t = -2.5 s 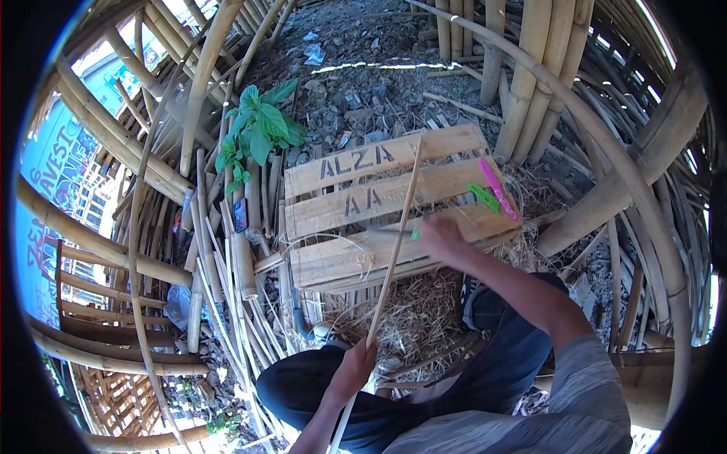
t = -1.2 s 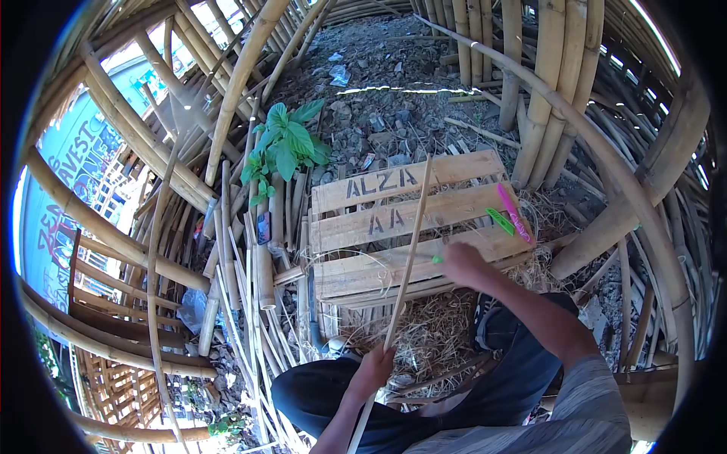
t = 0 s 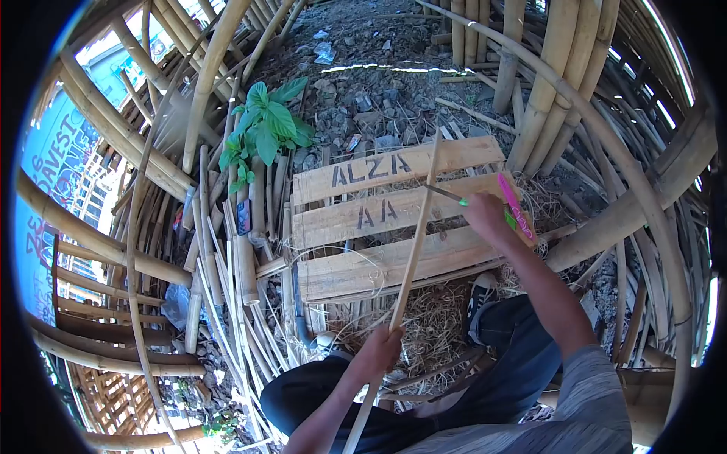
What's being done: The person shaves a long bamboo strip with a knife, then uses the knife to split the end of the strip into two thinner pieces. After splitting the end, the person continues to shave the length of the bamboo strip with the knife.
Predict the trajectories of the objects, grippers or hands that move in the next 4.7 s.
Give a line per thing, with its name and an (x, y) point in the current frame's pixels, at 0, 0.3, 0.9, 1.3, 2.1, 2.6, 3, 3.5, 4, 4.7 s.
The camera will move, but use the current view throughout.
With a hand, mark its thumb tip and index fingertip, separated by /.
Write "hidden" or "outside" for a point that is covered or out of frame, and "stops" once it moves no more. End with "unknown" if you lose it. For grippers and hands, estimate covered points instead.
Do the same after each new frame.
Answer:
knife with green handle: (459, 200) (420, 269) (426, 252) (422, 254) (431, 242) (495, 180) (452, 208) (454, 201) (454, 204) (431, 244)
left hand: (402, 327)/(396, 346) (405, 324)/(398, 343) (400, 323)/(396, 333) (403, 325)/(395, 339) (402, 326)/(392, 342) (400, 339)/(395, 352) (394, 319)/(394, 339) (405, 327)/(398, 327) (401, 324)/(396, 332) (396, 321)/(392, 335)
right hand: (462, 213)/(467, 216) (432, 270)/(440, 267) (438, 254)/(442, 254) (434, 259)/(438, 257) (446, 245)/(450, 245) (498, 182)/(503, 185) (456, 211)/(465, 212) (459, 212)/(464, 215) (457, 220)/(464, 222) (442, 252)/(449, 251)

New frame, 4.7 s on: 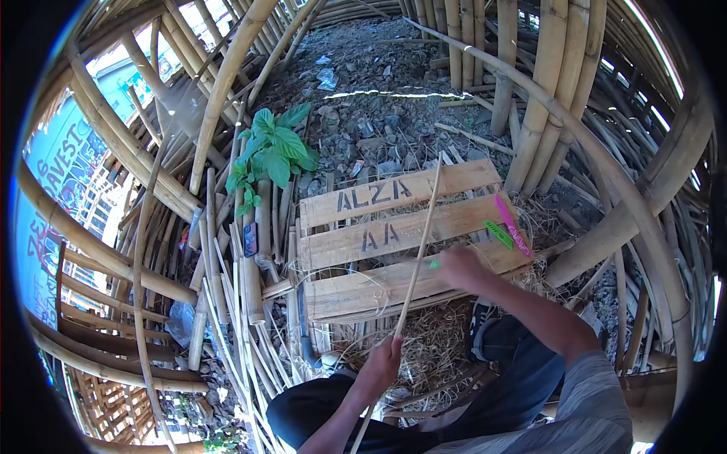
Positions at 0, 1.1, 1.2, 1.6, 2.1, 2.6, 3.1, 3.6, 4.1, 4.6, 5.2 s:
knife with green handle: (432, 264) (422, 270) (429, 259) (461, 223) (469, 209) (423, 279) (425, 276) (415, 303) (431, 270) (441, 236) (448, 228)
right hand: (443, 272)/(450, 270) (438, 268)/(444, 266) (438, 262)/(443, 263) (466, 228)/(474, 230) (473, 214)/(479, 216) (433, 281)/(441, 278) (435, 280)/(443, 277) (424, 301)/(430, 296) (442, 267)/(448, 267) (448, 242)/(454, 241) (457, 236)/(463, 237)

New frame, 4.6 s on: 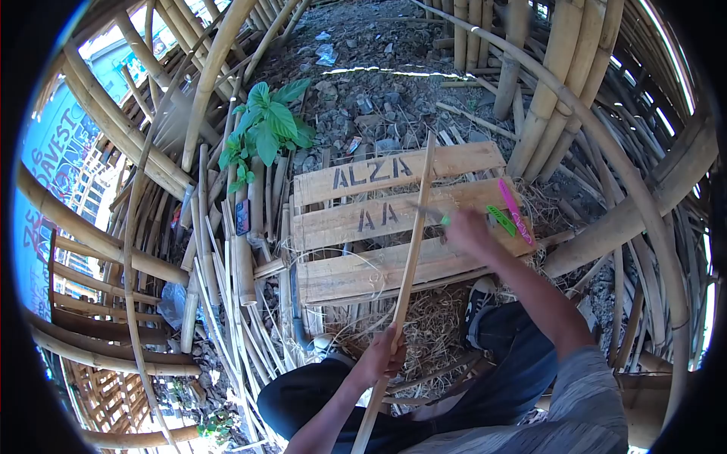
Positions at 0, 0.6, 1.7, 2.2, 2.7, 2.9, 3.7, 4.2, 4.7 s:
long bamboo strip: (404, 295) (407, 290) (427, 290) (439, 293) (429, 293) (422, 287) (407, 268) (389, 269) (386, 274)
knife with green handle: (442, 219) (450, 211) (454, 229) (487, 178) (466, 190) (454, 189) (434, 220) (404, 260) (402, 251)
left hand: (393, 324)/(401, 345) (388, 320)/(397, 346) (401, 325)/(408, 352) (414, 334)/(417, 357) (412, 342)/(409, 358) (408, 336)/(406, 335) (401, 278)/(417, 288) (395, 288)/(394, 292) (394, 284)/(387, 295)
right hand: (449, 225)/(455, 225) (459, 219)/(464, 221) (464, 230)/(468, 226) (481, 182)/(489, 187) (452, 199)/(456, 207) (440, 198)/(446, 205) (431, 231)/(441, 233) (406, 264)/(414, 260) (406, 254)/(417, 251)

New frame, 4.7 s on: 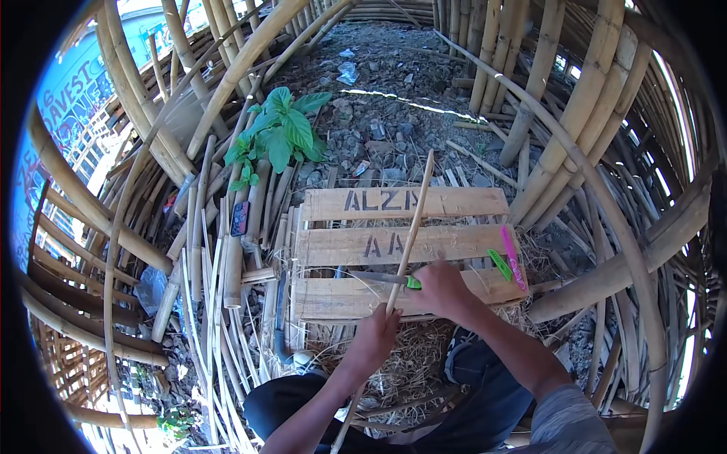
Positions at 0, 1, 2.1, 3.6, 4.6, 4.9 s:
long bamboo strip: (392, 302) (380, 292) (391, 289) (384, 309) (387, 323) (383, 319)
knife with green handle: (408, 281) (401, 280) (465, 249) (425, 265) (407, 276) (406, 277)
left hand: (399, 313)/(389, 322) (384, 307)/(375, 314) (393, 316)/(395, 329) (395, 311)/(391, 321) (392, 322)/(385, 328) (390, 317)/(383, 329)
right hand: (412, 285)/(422, 284) (402, 286)/(414, 288) (453, 254)/(462, 264) (417, 268)/(426, 275) (409, 282)/(417, 281) (409, 280)/(416, 281)

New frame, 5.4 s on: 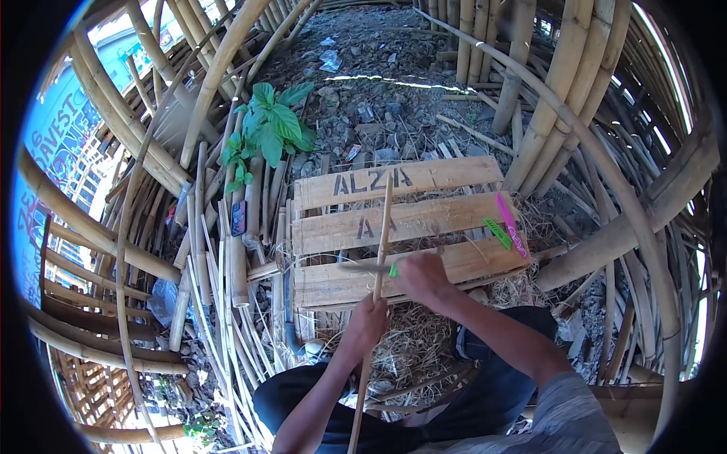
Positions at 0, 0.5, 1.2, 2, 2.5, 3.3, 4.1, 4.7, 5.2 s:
long bamboo strip: (376, 304) (372, 295) (375, 296) (385, 302) (387, 304) (391, 295) (384, 294) (382, 303) (380, 302)
knife with green handle: (390, 270) (426, 237) (392, 278) (410, 250) (422, 244) (452, 236) (408, 265) stops
left hand: (382, 301)/(385, 313) (380, 296)/(380, 310) (380, 304)/(379, 313) (392, 315)/(389, 327) (389, 315)/(389, 334) (398, 311)/(395, 325) (391, 307)/(389, 322) (387, 315)/(385, 324) (385, 310)/(384, 320)
right hand: (402, 261)/(411, 262) (426, 243)/(434, 244) (396, 279)/(402, 278) (420, 251)/(430, 250) (431, 246)/(437, 249) (446, 243)/(456, 249) (413, 271)/(420, 269) (410, 273)/(418, 272) (410, 267)/(418, 268)

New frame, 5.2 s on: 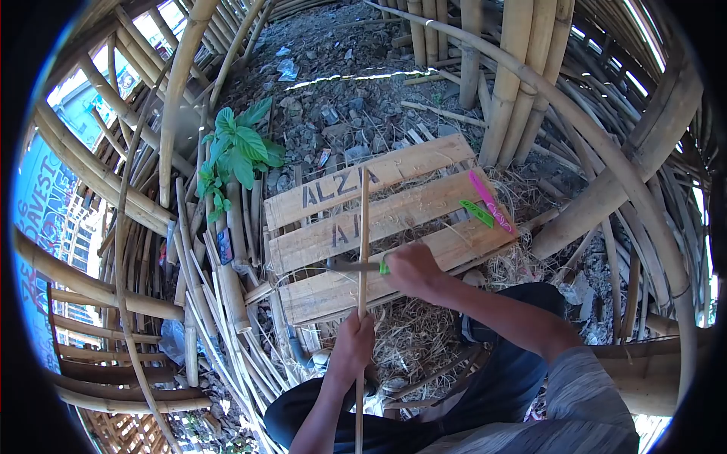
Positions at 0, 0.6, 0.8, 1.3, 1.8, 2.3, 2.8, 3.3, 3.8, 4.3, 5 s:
long bamboo strip: (362, 308) (367, 311) (369, 311) (369, 300) (378, 307) (381, 311) (348, 286) (360, 283) (374, 293) (394, 303) (376, 294)
knife with green handle: (381, 267) (382, 260) (384, 255) (384, 246) (394, 245) (456, 168) (436, 213) (392, 270) (411, 214) (425, 194) (473, 168)
left hand: (369, 315)/(370, 325) (374, 311)/(372, 321) (376, 311)/(378, 324) (378, 299)/(376, 307) (386, 300)/(382, 312) (386, 327)/(384, 339) (359, 309)/(362, 322) (374, 310)/(363, 317) (382, 315)/(372, 323) (398, 329)/(391, 335) (378, 319)/(374, 330)
right hand: (388, 267)/(397, 266) (388, 264)/(395, 263) (393, 255)/(401, 255) (401, 243)/(407, 241) (407, 244)/(412, 241) (450, 176)/(462, 180) (431, 224)/(442, 217) (392, 277)/(401, 271) (410, 216)/(418, 215) (428, 201)/(436, 202) (466, 174)/(475, 183)

